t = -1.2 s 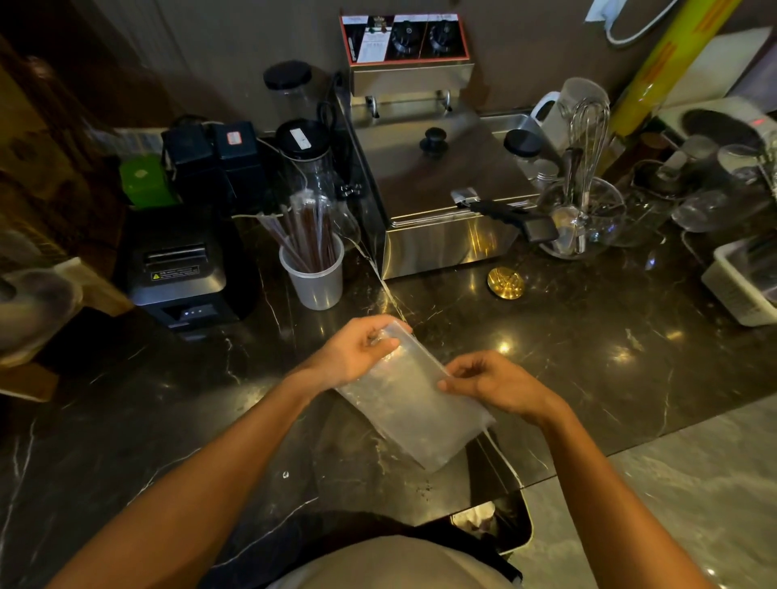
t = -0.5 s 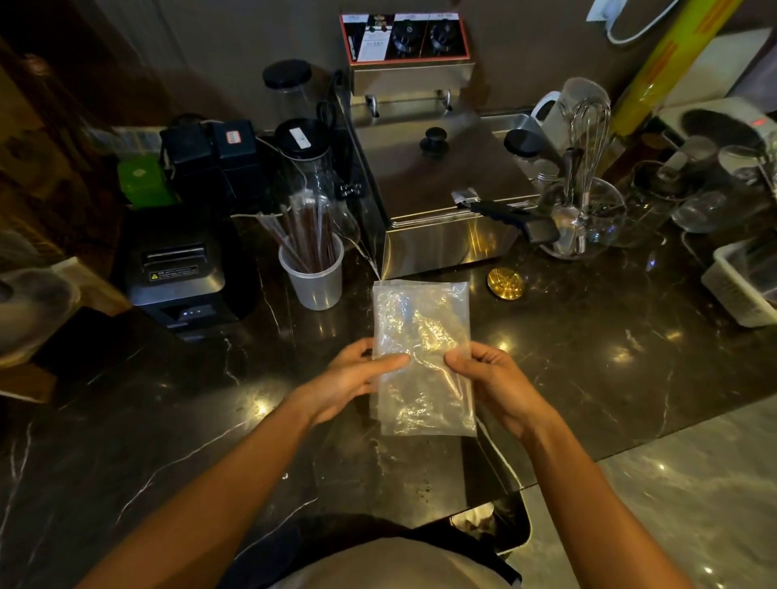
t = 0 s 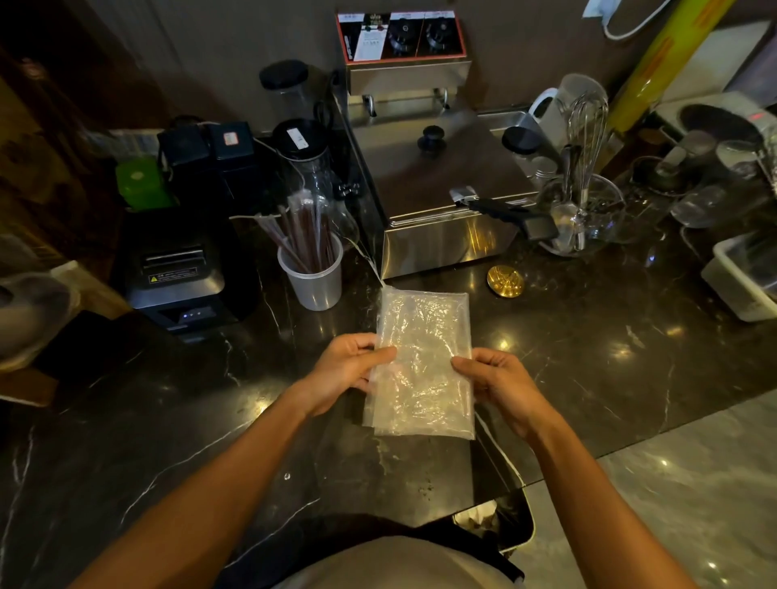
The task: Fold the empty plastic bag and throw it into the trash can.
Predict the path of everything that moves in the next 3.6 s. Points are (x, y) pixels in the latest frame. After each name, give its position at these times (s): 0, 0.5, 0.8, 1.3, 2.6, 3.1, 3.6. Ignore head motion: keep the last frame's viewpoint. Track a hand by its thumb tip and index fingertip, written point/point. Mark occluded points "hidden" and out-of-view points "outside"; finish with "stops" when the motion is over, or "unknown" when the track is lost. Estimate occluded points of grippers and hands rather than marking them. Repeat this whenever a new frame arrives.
clear plastic bag: (421, 363) (432, 386) (428, 384) (456, 385) (549, 547) (503, 523) (502, 522)
left hand: (392, 351)/(397, 349) (385, 358)/(399, 360) (378, 360)/(389, 370) (419, 357)/(427, 353) (535, 537)/(524, 524) (488, 515)/(481, 501) (489, 511)/(480, 493)
right hand: (455, 363)/(450, 366) (467, 364)/(462, 364) (483, 345)/(459, 354) (488, 394)/(485, 396) (576, 587)/(574, 582) (519, 555)/(514, 553) (516, 541)/(516, 544)

